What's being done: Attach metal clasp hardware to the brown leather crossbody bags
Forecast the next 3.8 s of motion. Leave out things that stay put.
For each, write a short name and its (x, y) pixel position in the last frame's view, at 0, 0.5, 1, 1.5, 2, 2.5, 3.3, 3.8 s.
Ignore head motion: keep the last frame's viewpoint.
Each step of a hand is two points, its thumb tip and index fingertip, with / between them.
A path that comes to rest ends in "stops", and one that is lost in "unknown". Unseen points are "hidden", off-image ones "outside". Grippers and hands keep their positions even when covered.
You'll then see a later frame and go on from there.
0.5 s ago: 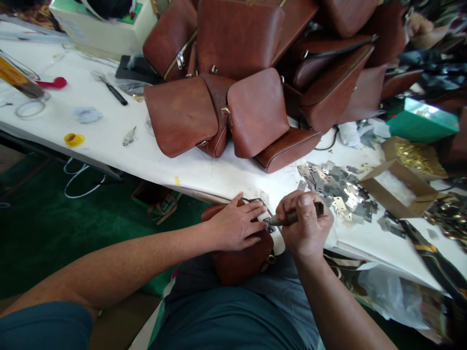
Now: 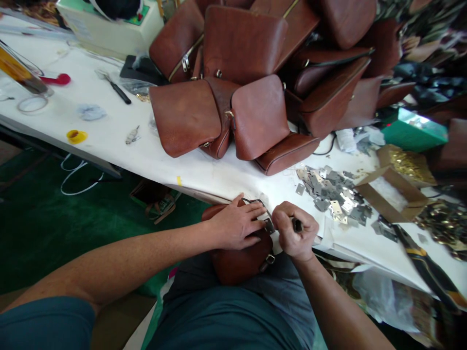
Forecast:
brown leather crossbody bag: (241, 255) (242, 251) (244, 257) (273, 274) (291, 267) (293, 262) (283, 263) (280, 258)
tape-wrapped metal hand tool: (289, 225) (289, 221) (348, 258) (314, 236) (301, 218) (297, 217) (313, 231) (319, 229)
small metal backing plate: (269, 226) (269, 227) (270, 228) (278, 229) (276, 231) (274, 228) (275, 231) hidden
left hand: (260, 238)/(267, 225) (260, 238)/(266, 221) (262, 241)/(266, 223) (277, 244)/(269, 235) (273, 258)/(272, 247) (275, 260)/(280, 256) (274, 239)/(271, 237) (276, 234)/(267, 239)
right hand: (278, 210)/(279, 226) (290, 214)/(287, 231) (311, 234)/(311, 248) (298, 236)/(301, 246) (293, 224)/(295, 227) (291, 220)/(294, 222) (331, 210)/(318, 225) (336, 211)/(325, 226)

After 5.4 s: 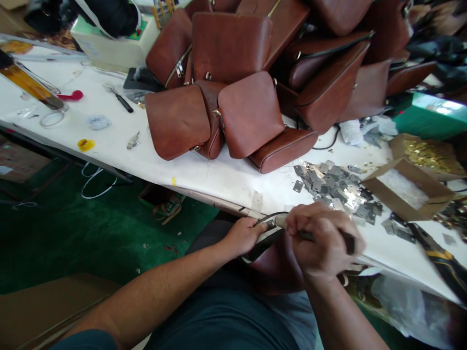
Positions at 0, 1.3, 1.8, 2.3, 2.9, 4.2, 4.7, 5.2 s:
brown leather crossbody bag: (276, 262) (290, 300) (290, 296) (289, 295) (285, 292) (273, 291) stops
white adhesive tape strip: hidden (363, 291) (371, 299) (370, 293) (351, 285) outside outside (396, 349)
small metal backing plate: hidden (299, 270) (300, 264) (298, 262) (296, 260) hidden hidden hidden
left hand: (268, 224)/(261, 239) (293, 273)/(286, 266) (289, 260)/(304, 260) (288, 259)/(302, 258) (282, 254)/(308, 259) (281, 261)/(304, 264) (296, 283)/(300, 265) (293, 277)/(295, 262)

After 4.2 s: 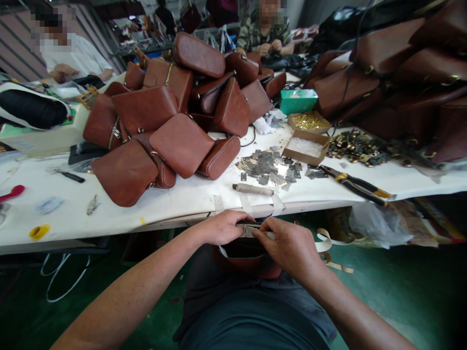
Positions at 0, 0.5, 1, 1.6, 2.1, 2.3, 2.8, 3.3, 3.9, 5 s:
brown leather crossbody bag: (245, 257) (246, 258) (248, 258) (250, 258) (250, 259) (255, 260) (259, 256) (266, 251) (265, 254) (279, 246)
white adhesive tape strip: (321, 243) (321, 243) (320, 244) (321, 244) (320, 245) (326, 247) (337, 254) (324, 232) (316, 229) (320, 228)
left hand: (241, 231)/(258, 226) (255, 241)/(257, 228) (254, 239)/(255, 228) (260, 236)/(257, 227) (256, 232)/(259, 232) (260, 234)/(261, 236) (260, 232)/(259, 234) (262, 235)/(259, 236) (263, 235)/(259, 242) (268, 243)/(267, 246)
right hand: (259, 231)/(264, 235) (260, 231)/(264, 234) (262, 230)/(265, 233) (265, 230)/(267, 234) (264, 235)/(266, 240) (267, 242)/(270, 246) (280, 276)/(286, 285) (336, 225)/(332, 229) (321, 206)/(319, 217) unknown

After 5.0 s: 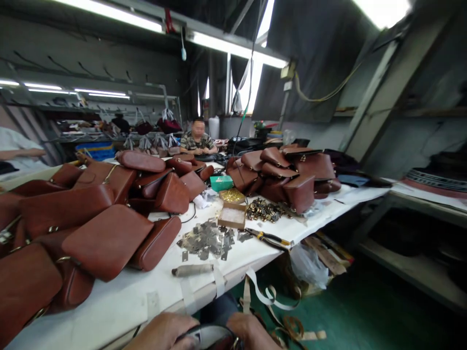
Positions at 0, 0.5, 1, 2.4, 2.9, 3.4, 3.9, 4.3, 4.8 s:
brown leather crossbody bag: (210, 339) (271, 195) hidden hidden hidden hidden hidden hidden hidden
brown leather crossbody bag: (158, 243) (158, 243) (158, 243) (176, 238) outside (182, 335) (190, 311) (185, 320) (177, 345)
gold metal clasp: hidden hidden hidden hidden hidden hidden hidden (262, 207) (201, 248)

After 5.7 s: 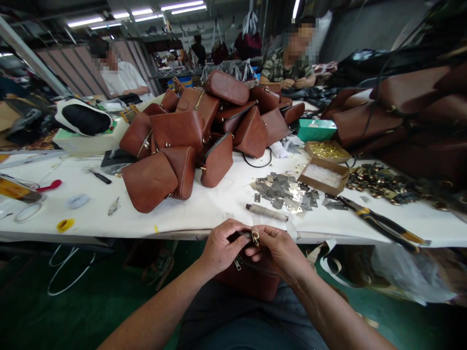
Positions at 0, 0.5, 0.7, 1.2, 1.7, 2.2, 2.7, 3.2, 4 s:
brown leather crossbody bag: (248, 272) (248, 271) (247, 271) (245, 263) (245, 263) (247, 264) (246, 261) (245, 262) (244, 264)
gold metal clasp: (255, 236) (249, 233) (250, 236) (257, 257) (253, 251) (254, 255) (259, 255) (255, 252) (250, 247)
left hand: (249, 235)/(252, 232) (245, 230)/(245, 235) (247, 232)/(245, 237) (238, 242)/(246, 235) (248, 261)/(254, 244) (250, 261)/(256, 249) (240, 243)/(247, 241) (241, 247)/(249, 250) (243, 254)/(247, 253)
right hand: (251, 228)/(249, 235) (254, 237)/(248, 236) (251, 240)/(253, 245) (258, 256)/(259, 262) (256, 256)/(255, 258) (255, 259)/(256, 263) (259, 257)/(261, 263) (256, 253)/(257, 260) (252, 248)/(254, 257)

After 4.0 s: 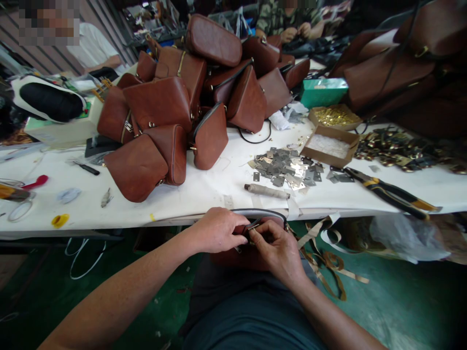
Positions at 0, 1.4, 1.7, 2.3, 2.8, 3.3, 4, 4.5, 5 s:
brown leather crossbody bag: (245, 247) (241, 262) (240, 264) (238, 267) (239, 266) (238, 266) (244, 271) (235, 260) (240, 297)
gold metal clasp: (250, 229) (243, 230) (245, 232) (240, 240) (238, 243) (238, 242) (243, 244) (237, 254) hidden
left hand: (243, 237)/(248, 236) (239, 232)/(242, 234) (240, 235)/(240, 237) (235, 239)/(238, 242) (237, 239)/(239, 242) (235, 237)/(237, 238) (237, 243)/(241, 244) (233, 250)/(235, 260) (228, 285)/(232, 296)
right hand: (252, 231)/(255, 240) (247, 232)/(247, 234) (247, 235)/(248, 238) (243, 234)/(245, 245) (242, 233)/(243, 248) (241, 235)/(243, 245) (247, 236)/(249, 236) (245, 253)/(240, 249) (243, 246)/(213, 210)

